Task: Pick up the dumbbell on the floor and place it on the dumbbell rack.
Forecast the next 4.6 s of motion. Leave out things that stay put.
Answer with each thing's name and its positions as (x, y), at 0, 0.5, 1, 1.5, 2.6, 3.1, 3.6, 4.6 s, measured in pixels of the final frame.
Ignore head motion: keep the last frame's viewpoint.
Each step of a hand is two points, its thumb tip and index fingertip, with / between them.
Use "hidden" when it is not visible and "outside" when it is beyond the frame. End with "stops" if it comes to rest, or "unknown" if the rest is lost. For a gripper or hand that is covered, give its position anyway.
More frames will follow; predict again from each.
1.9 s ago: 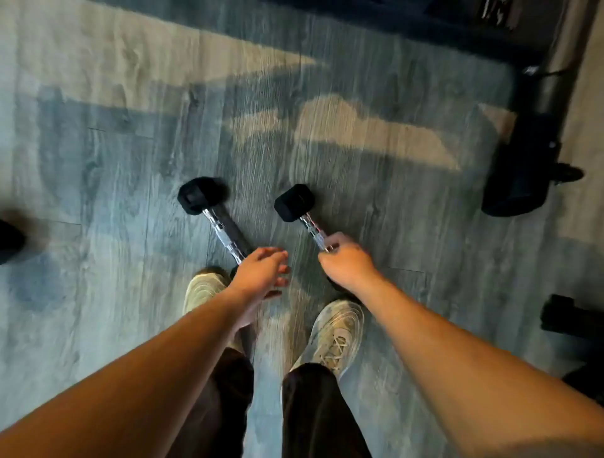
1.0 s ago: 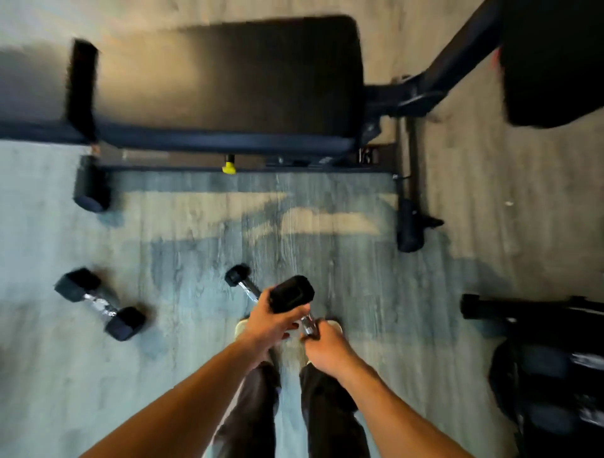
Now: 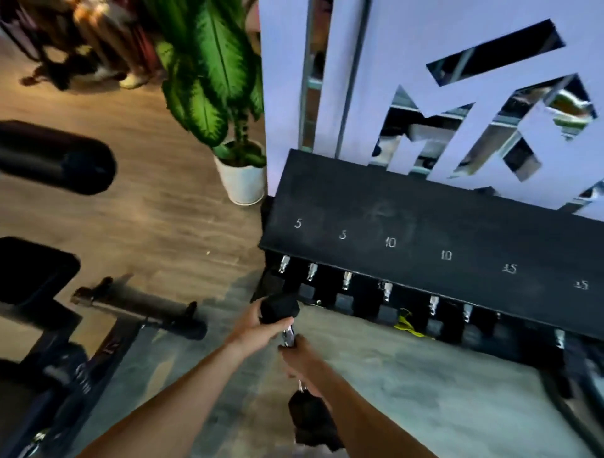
small black hex dumbbell: (293, 355) (333, 287) (317, 230) (298, 217) stops
left hand: (292, 321)/(279, 306) (342, 252)/(324, 237) (324, 202)/(316, 186) (305, 195)/(305, 181) (279, 228)/(274, 227) (229, 366)/(225, 362) outside outside
right hand: (279, 351)/(284, 349) (325, 276)/(321, 278) (306, 223)/(306, 227) (289, 211)/(292, 218) (286, 230)/(283, 234) (232, 337)/(233, 340) outside outside

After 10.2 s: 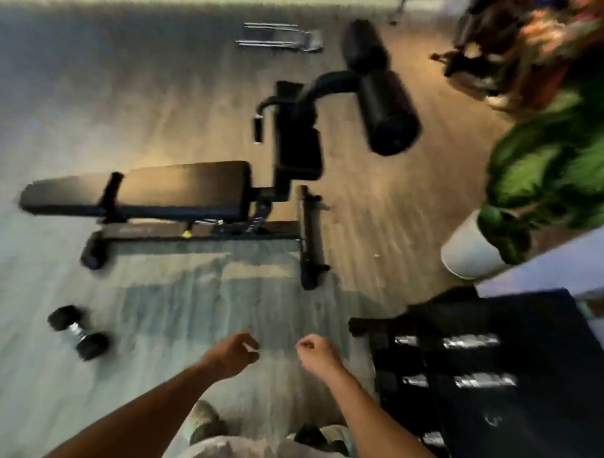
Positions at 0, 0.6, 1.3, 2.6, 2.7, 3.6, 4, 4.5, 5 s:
large black hex dumbbell: (78, 332) (78, 332) (78, 332) (78, 328) (72, 324) outside outside outside outside
left hand: (257, 359)/(256, 353) outside outside (48, 317)/(45, 318) (55, 318)/(50, 317) outside outside outside outside
right hand: (299, 347)/(293, 350) (54, 377)/(44, 385) outside (69, 333)/(82, 329) (71, 333)/(81, 333) outside outside outside outside

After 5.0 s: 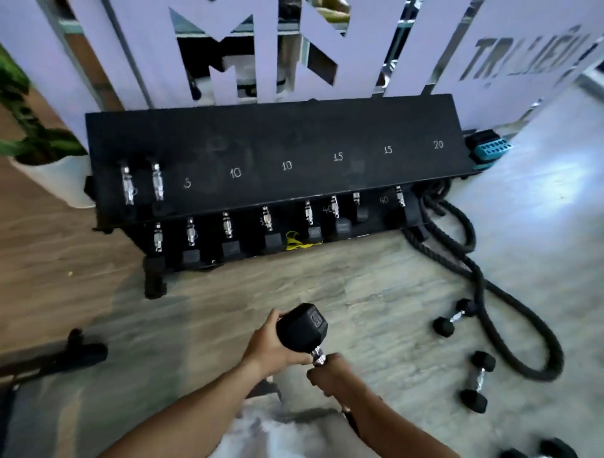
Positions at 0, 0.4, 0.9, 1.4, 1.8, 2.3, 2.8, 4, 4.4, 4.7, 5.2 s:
large black hex dumbbell: (325, 366) (327, 247) (334, 183) (347, 138) (359, 127) (353, 127) (351, 128) (344, 140) hidden hidden hidden
left hand: (313, 362)/(293, 324) (316, 245)/(300, 221) (322, 185)/(301, 171) (340, 132)/(329, 116) (352, 123)/(341, 110) (344, 123)/(330, 112) (344, 131)/(331, 116) (283, 229)/(281, 228) (251, 420)/(252, 420) outside outside
right hand: (314, 377)/(316, 379) (316, 263)/(323, 259) (323, 203)/(322, 212) (333, 157)/(331, 166) (341, 149)/(341, 153) (335, 147)/(333, 152) (334, 154)/(334, 153) (291, 216)/(292, 220) (255, 351)/(258, 356) outside outside

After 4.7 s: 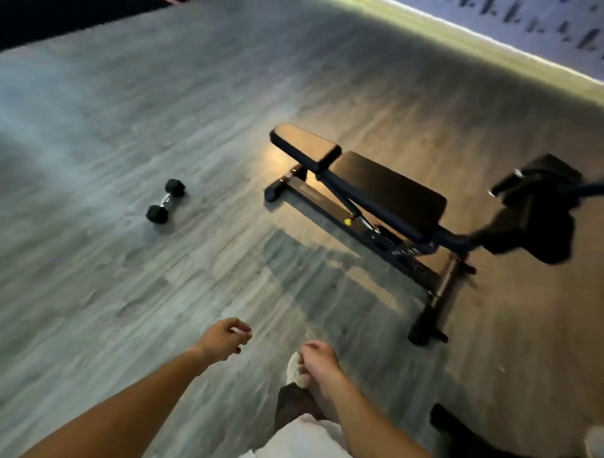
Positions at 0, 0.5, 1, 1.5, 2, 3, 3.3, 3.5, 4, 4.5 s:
large black hex dumbbell: (165, 201) (165, 201) (165, 201) (165, 201) (165, 201) (162, 190) (150, 138) (145, 103) (124, 108) (66, 160)
left hand: (249, 333)/(248, 335) (176, 240)/(177, 242) (119, 149)/(121, 153) (98, 107)/(99, 111) (125, 126)/(127, 127) (163, 181)/(173, 171) (151, 126)/(160, 119) (143, 88)/(152, 83) (132, 89)/(159, 87) (71, 150)/(95, 158)
right hand: (303, 351)/(296, 351) (237, 243)/(233, 244) (178, 161)/(175, 163) (147, 126)/(143, 129) (138, 137)/(136, 139) (156, 189)/(157, 189) (145, 138)/(145, 141) (142, 106)/(141, 109) (131, 111)/(131, 114) (84, 162)/(82, 162)

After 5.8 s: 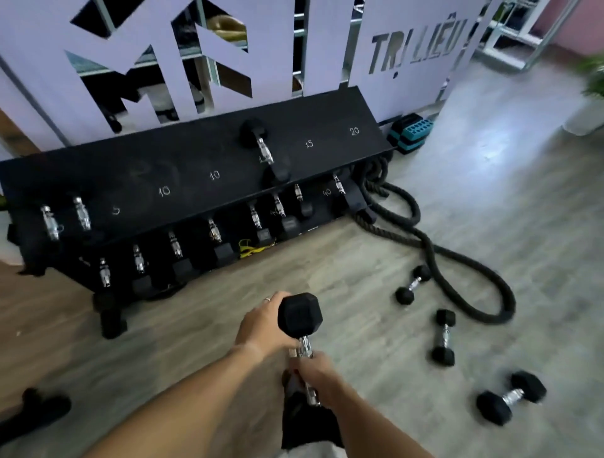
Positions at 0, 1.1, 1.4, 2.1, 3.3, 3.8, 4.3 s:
large black hex dumbbell: (308, 368) (295, 142) (296, 126) (296, 130) (293, 138) (298, 131) hidden
left hand: (302, 344)/(294, 298) (291, 129)/(290, 111) (290, 114)/(283, 102) (291, 120)/(281, 111) (287, 128)/(278, 116) (302, 133)/(299, 130) (378, 187)/(376, 186)
right hand: (291, 372)/(291, 373) (291, 153)/(288, 152) (290, 138)/(289, 133) (289, 140)/(290, 137) (286, 143)/(287, 146) (333, 170)/(329, 170) (403, 236)/(401, 228)

